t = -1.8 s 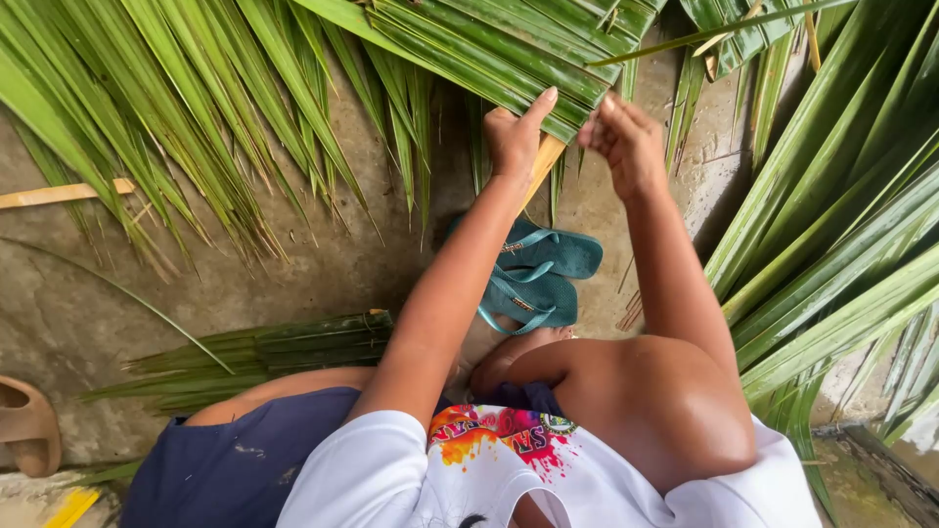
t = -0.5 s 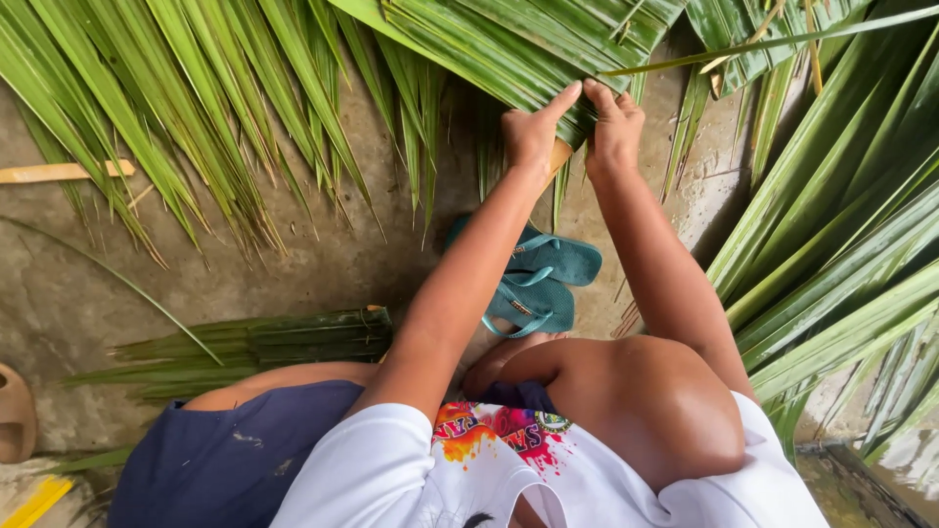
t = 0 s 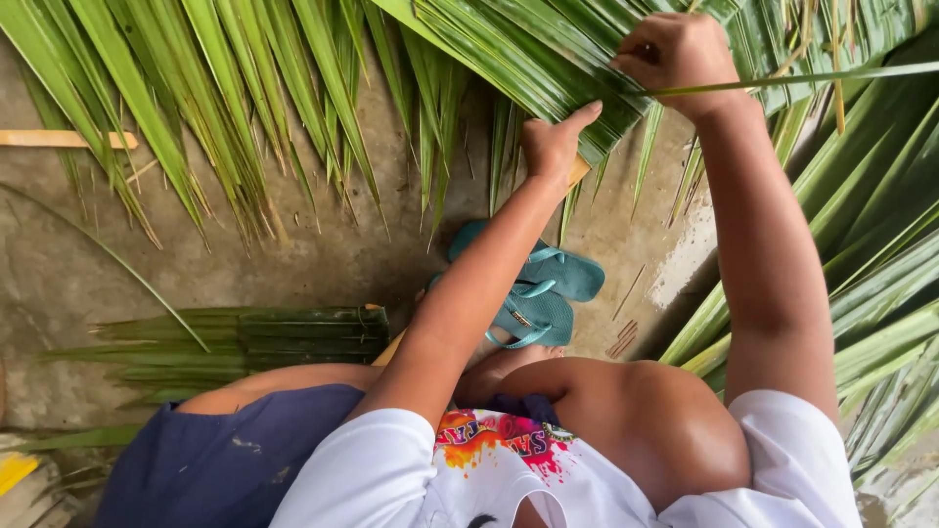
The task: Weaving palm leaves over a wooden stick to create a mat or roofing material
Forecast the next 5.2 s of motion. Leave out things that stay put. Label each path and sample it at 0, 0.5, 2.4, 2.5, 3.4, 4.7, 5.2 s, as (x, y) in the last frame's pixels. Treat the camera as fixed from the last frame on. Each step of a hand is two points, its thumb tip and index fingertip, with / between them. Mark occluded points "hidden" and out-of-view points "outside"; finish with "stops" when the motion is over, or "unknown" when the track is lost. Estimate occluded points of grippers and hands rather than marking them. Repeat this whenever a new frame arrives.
woven palm leaf panel on wooden stick: (558, 51) (552, 55) (558, 64) (563, 64) (579, 66) (590, 17) (579, 47)
long thin green stitching strip: (778, 81) (774, 90) hidden hidden (764, 100) (746, 168) (755, 89)
left hand: (594, 105)/(560, 140) (592, 105)/(567, 134) (583, 106)/(546, 141) (585, 108)/(552, 144) (588, 106)/(564, 146) (595, 102)/(568, 123) (585, 101)/(569, 127)

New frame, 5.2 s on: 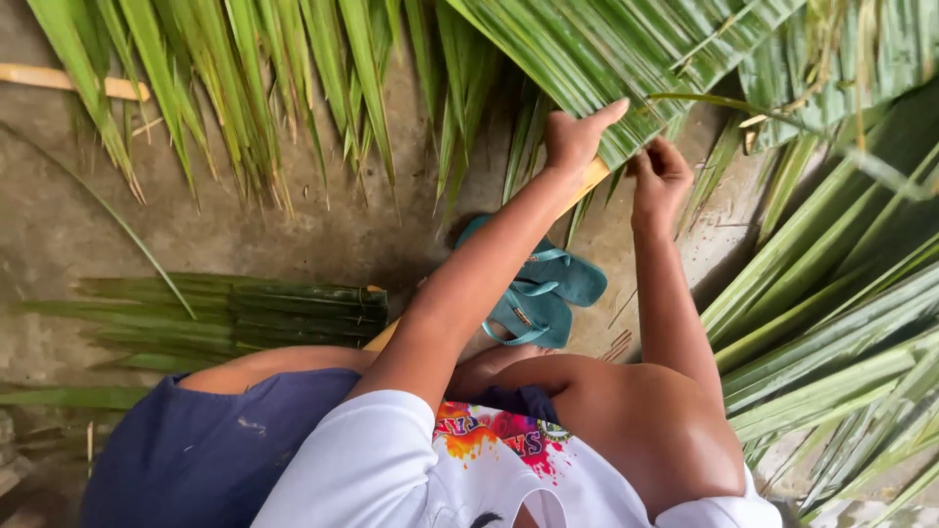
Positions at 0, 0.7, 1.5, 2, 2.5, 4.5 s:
woven palm leaf panel on wooden stick: (624, 51) (603, 62) (609, 65) (610, 65) (615, 68) (660, 16)
long thin green stitching strip: (785, 120) (714, 244) (673, 288) (669, 289) (675, 290) (643, 74)
left hand: (621, 107)/(599, 131) (615, 95)/(601, 105) (619, 98)/(603, 112) (619, 101)/(604, 118) (622, 100)/(608, 117) (633, 102)/(603, 131)
right hand: (643, 144)/(645, 134) (612, 146)/(608, 147) (623, 121)/(625, 138) (619, 113)/(627, 140) (621, 109)/(617, 137) (778, 266)/(772, 289)

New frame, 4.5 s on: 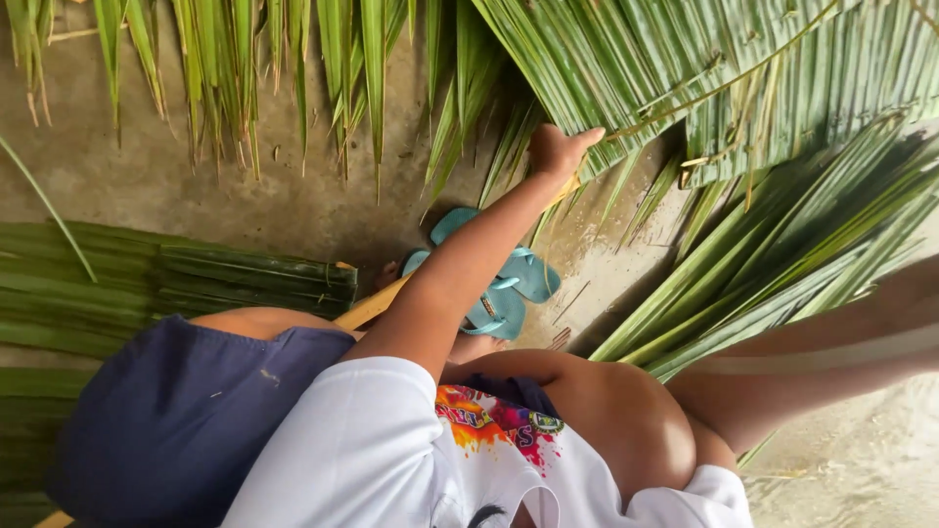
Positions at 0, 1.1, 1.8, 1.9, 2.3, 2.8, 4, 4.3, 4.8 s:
woven palm leaf panel on wooden stick: (631, 59) (597, 61) (622, 76) (611, 75) (603, 85) (614, 79) (606, 81) (597, 83) (617, 93)
long thin green stitching strip: (719, 91) (769, 127) (641, 108) (677, 209) (637, 180) (619, 169) (708, 129) (676, 94) (671, 120)
left hand: (599, 130)/(572, 152) (598, 120)/(560, 147) (595, 115)/(564, 143) (595, 114)/(571, 141) (593, 123)/(560, 155) (596, 125)/(559, 157) (591, 122)/(569, 146) (587, 123)/(565, 145) (612, 111)/(582, 134)
right hand: (817, 262)/(816, 279) (623, 44)/(619, 43) (585, 200)/(574, 197) (545, 291)/(549, 282) (580, 183)/(580, 179) (580, 194)/(577, 185) (609, 167)/(589, 174) (618, 117)/(592, 150) (609, 146)/(576, 171)

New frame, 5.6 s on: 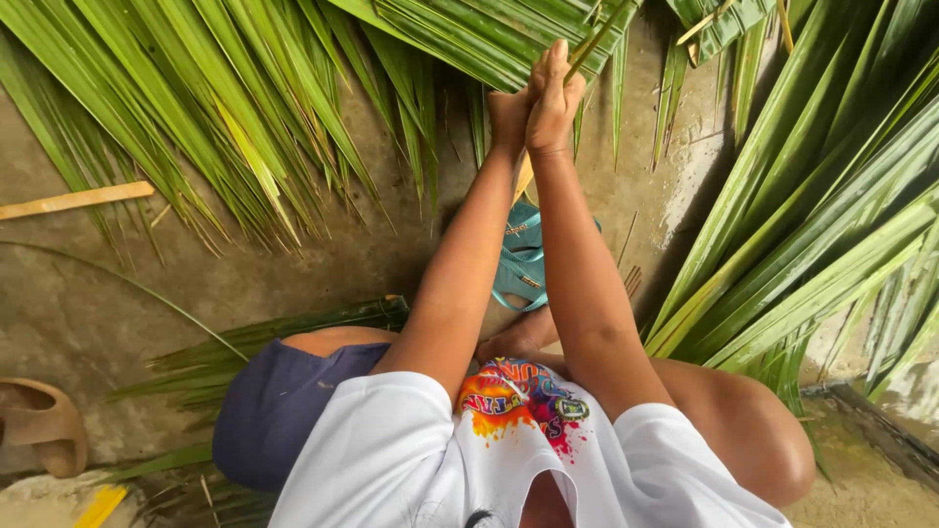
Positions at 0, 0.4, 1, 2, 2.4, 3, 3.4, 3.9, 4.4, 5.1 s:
woven palm leaf panel on wooden stick: (506, 29) (505, 40) (493, 48) (557, 57) (568, 39) stops
long thin green stitching strip: (594, 41) (578, 89) (550, 129) (676, 73) stops
broad dark green palm leaf: hidden hidden hidden (779, 226) (776, 232) (717, 229) (708, 226) (769, 204) (769, 204) (846, 184)
left hand: (546, 77)/(537, 109) (549, 64)/(542, 93) (545, 71)/(537, 90) (489, 89)/(506, 121) (476, 84)/(456, 128) outside (622, 87)/(632, 74) (674, 196)/(642, 189) (622, 260)/(607, 254) (632, 234)/(627, 230)
right hand: (563, 48)/(547, 88) (508, 131)/(495, 173) (479, 182)/(488, 226) (751, 140)/(746, 124) (804, 190)/(833, 195) (700, 231)/(708, 223) (681, 204)/(685, 200) (701, 176)/(711, 164) (852, 161)/(860, 156) (782, 142)/(799, 135)

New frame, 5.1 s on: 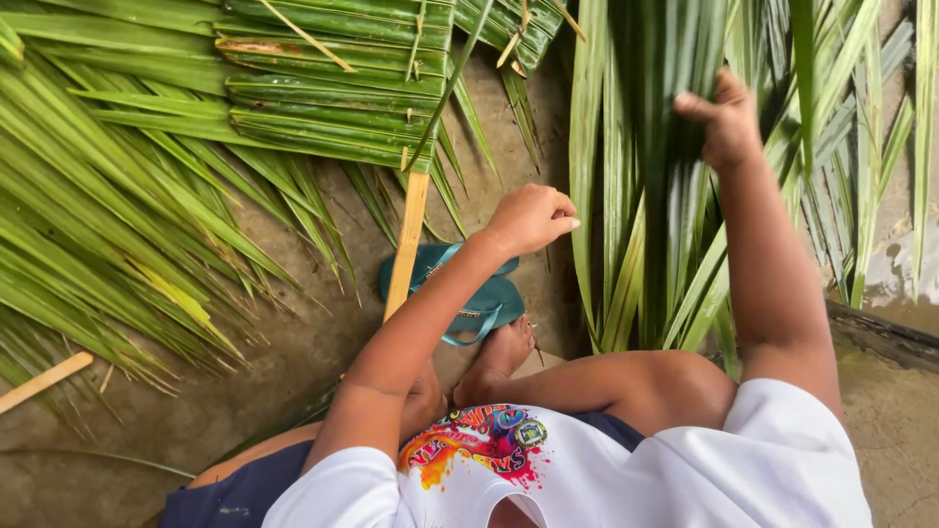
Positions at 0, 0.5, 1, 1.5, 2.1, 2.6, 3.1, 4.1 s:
broad dark green palm leaf: (682, 132) (654, 155) (564, 166) (514, 174) (559, 174) (547, 160) (536, 163) (341, 241)
glossy green palm leaf: (646, 103) (593, 137) (593, 137) (593, 176) (606, 178) (606, 178) (597, 169) (317, 291)
long olive green palm leaf: hidden (678, 106) (678, 106) (678, 106) (674, 120) (669, 126) (640, 106) hidden
left hand: (568, 224)/(565, 222) (573, 192)/(571, 185) (577, 147)/(580, 159) (515, 179)/(522, 146) (563, 171)/(552, 180) (545, 157)/(541, 159) (532, 142)/(533, 136) (387, 177)/(381, 192)
right hand: (678, 96)/(690, 85) (675, 122)/(685, 105) (614, 182)/(609, 189) (536, 106)/(561, 77) (677, 50)/(688, 37) (669, 68)/(686, 61) (567, 120)/(601, 94) (423, 190)/(427, 177)

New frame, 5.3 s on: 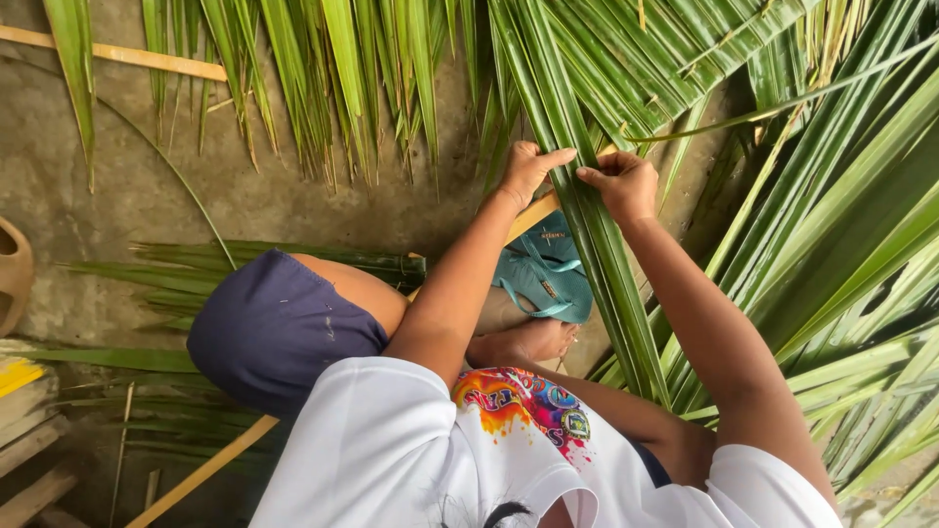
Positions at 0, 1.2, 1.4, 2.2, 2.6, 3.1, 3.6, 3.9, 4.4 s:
broad dark green palm leaf: (569, 169) (592, 186) (600, 188) (595, 174) (594, 177) (611, 171) (612, 168) (613, 171) (607, 176)
glossy green palm leaf: (590, 169) (636, 174) (646, 170) (644, 160) (638, 151) (646, 146) (661, 146) (671, 150) (666, 155)
left hand: (579, 150)/(557, 162) (580, 154)/(571, 162) (591, 160)/(588, 161) (601, 159)/(582, 149) (606, 153)/(583, 141) (599, 139)/(571, 154) (600, 138)/(592, 140) (604, 143)/(599, 137) (611, 145)/(591, 129)
right hand: (575, 175)/(594, 169) (612, 192)/(614, 184) (615, 189)/(619, 182) (601, 184)/(614, 177) (600, 175)/(619, 174) (622, 171)/(626, 165) (602, 174)/(622, 164) (602, 178)/(626, 169) (595, 164)/(626, 168)

